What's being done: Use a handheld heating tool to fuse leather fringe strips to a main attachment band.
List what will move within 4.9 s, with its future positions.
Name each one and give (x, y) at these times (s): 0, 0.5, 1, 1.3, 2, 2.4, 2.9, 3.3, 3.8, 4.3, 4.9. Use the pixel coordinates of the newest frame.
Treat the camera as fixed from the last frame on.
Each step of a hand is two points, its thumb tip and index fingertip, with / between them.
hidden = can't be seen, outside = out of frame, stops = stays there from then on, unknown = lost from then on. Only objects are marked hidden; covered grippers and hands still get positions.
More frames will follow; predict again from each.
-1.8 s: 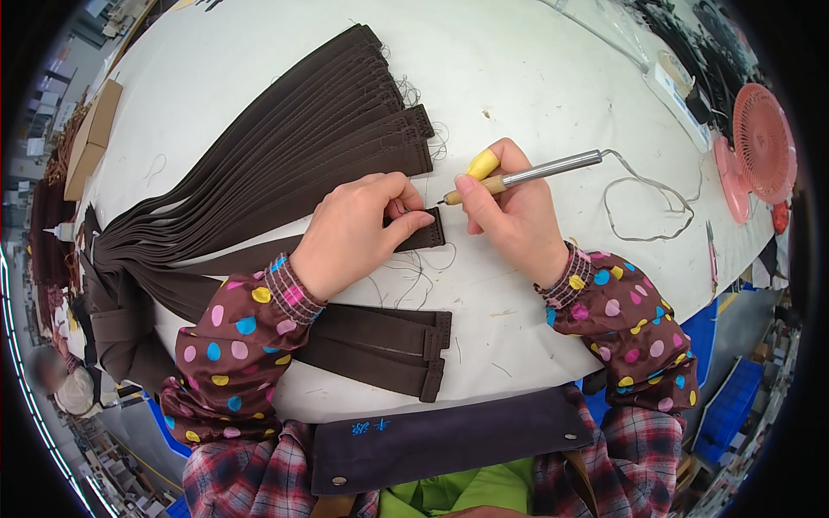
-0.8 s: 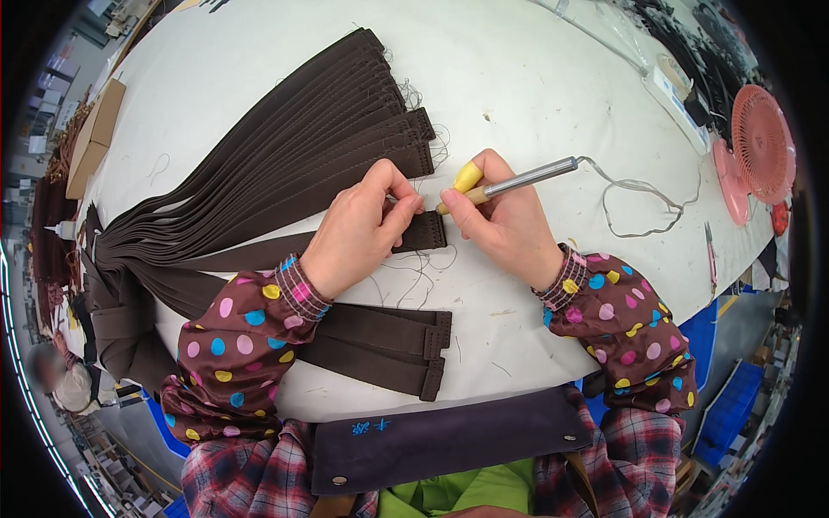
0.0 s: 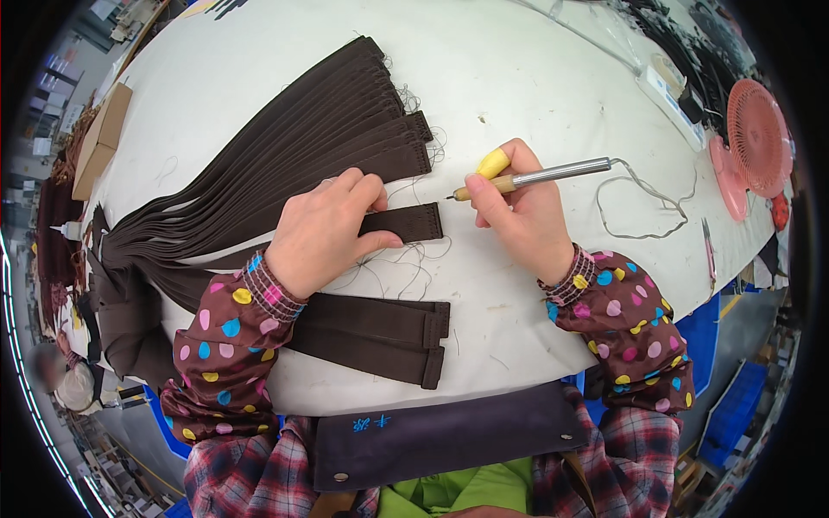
corded heating tool with metal handle: (534, 177) (525, 206) (511, 205) (505, 206) (514, 202) (516, 201) (512, 202) (511, 202) (513, 200) (503, 188) (501, 188)
dark brown strap with folded end: (259, 255) (278, 253) (281, 246) (282, 245) (280, 242) (339, 252) (349, 253) (357, 252) (368, 250) stops
left hand: (392, 234)/(372, 207) (419, 254)/(411, 224) (411, 240)/(403, 230) (411, 233)/(402, 225) (414, 228)/(406, 217) (426, 237)/(420, 225) (428, 226)/(420, 219) unknown
right hand: (466, 179)/(484, 179) (462, 218)/(478, 212) (447, 221)/(467, 214) (441, 222)/(467, 211) (448, 215)/(471, 209) (453, 215)/(473, 212) (448, 217)/(470, 212) (450, 216)/(469, 212) (450, 212)/(472, 210) (440, 198)/(464, 194) (438, 199)/(464, 192)

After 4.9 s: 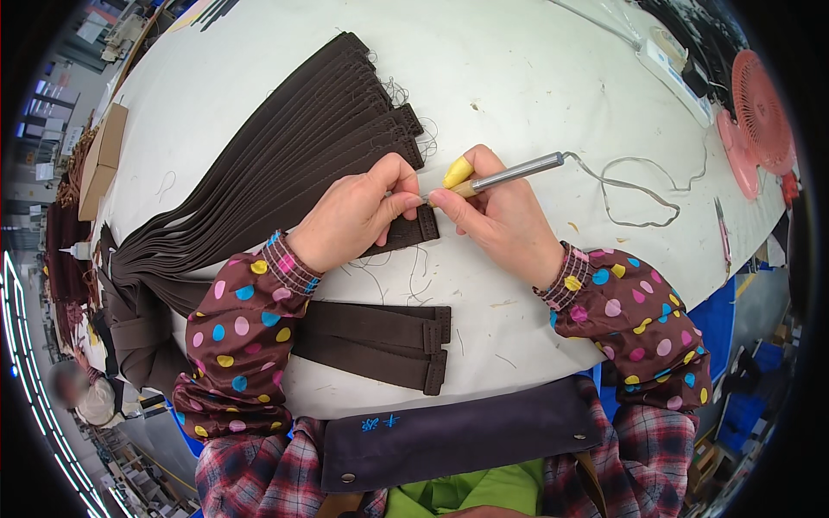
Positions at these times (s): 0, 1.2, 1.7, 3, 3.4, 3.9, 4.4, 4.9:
corded heating tool with metal handle: (499, 179) (504, 176) (505, 175) (533, 181) (514, 182) stops
dark brown strap with folded end: (370, 251) hidden (371, 251) (357, 282) stops
dark brown strap with folded end: hidden hidden hidden (275, 239) (270, 242) (271, 239) (270, 239) (250, 245)
right hand: (433, 195)/(461, 186) (441, 190)/(465, 186) (441, 189)/(465, 185) (465, 189)/(487, 186) (449, 196)/(472, 189) (445, 198)/(470, 190) (447, 195)/(472, 190) (449, 193)/(472, 188)

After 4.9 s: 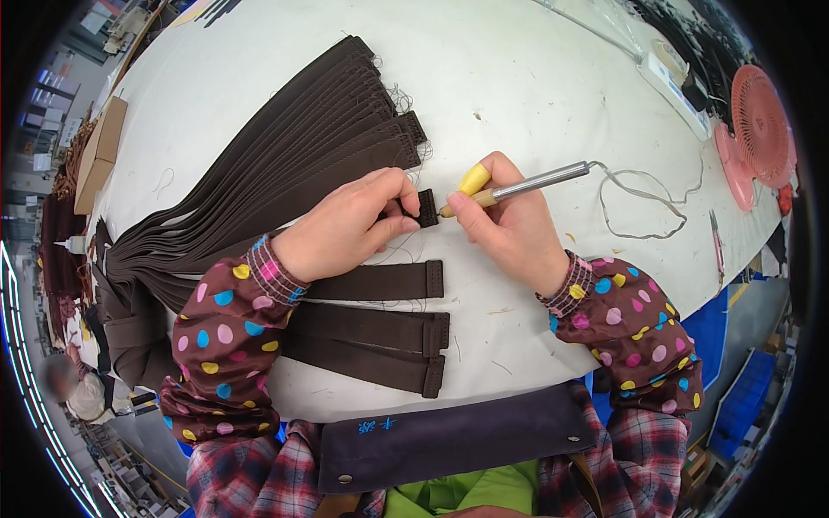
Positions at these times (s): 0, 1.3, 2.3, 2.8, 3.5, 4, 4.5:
corded heating tool with metal handle: (517, 189) (505, 187) (500, 168) (503, 170) (499, 171) stops
dark brown strap with folded end: (249, 246) (246, 244) (263, 244) stops
left hand: (413, 221)/(407, 207) (411, 204)/(399, 199) (403, 186)/(392, 180) (411, 202)/(398, 199) (408, 194)/(391, 181) stops
right hand: (450, 201)/(472, 196) (438, 201)/(464, 195) (436, 177)/(461, 175) stops

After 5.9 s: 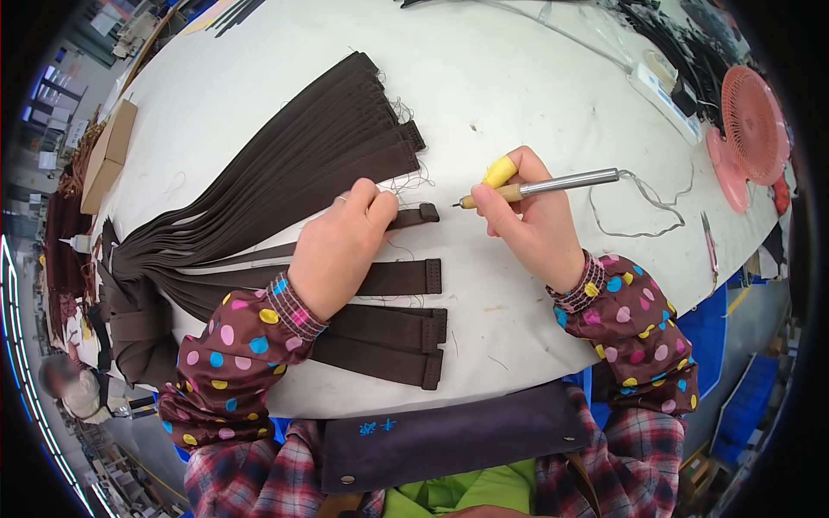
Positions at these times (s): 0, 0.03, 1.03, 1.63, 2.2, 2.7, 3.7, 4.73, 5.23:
corded heating tool with metal handle: (539, 188) (539, 191) (504, 206) (508, 205) (513, 201) (508, 202) (497, 186) stops
dark brown strap with folded end: (276, 251) (277, 252) (280, 246) (264, 246) (339, 253) (366, 249) (272, 242) stops
left hand: (387, 232)/(378, 209) (392, 235)/(382, 212) (415, 234)/(403, 224) (411, 250)/(407, 232) (425, 235)/(420, 224) (426, 223)/(420, 219) (413, 200)/(405, 198) (410, 208)/(401, 195) (416, 200)/(406, 196)
right hand: (473, 191)/(492, 189) (474, 194)/(494, 192) (446, 223)/(464, 216) (449, 220)/(467, 213) (452, 215)/(471, 211) (449, 216)/(468, 212) (436, 197)/(461, 194) (440, 194)/(464, 191) (443, 193)/(466, 191)

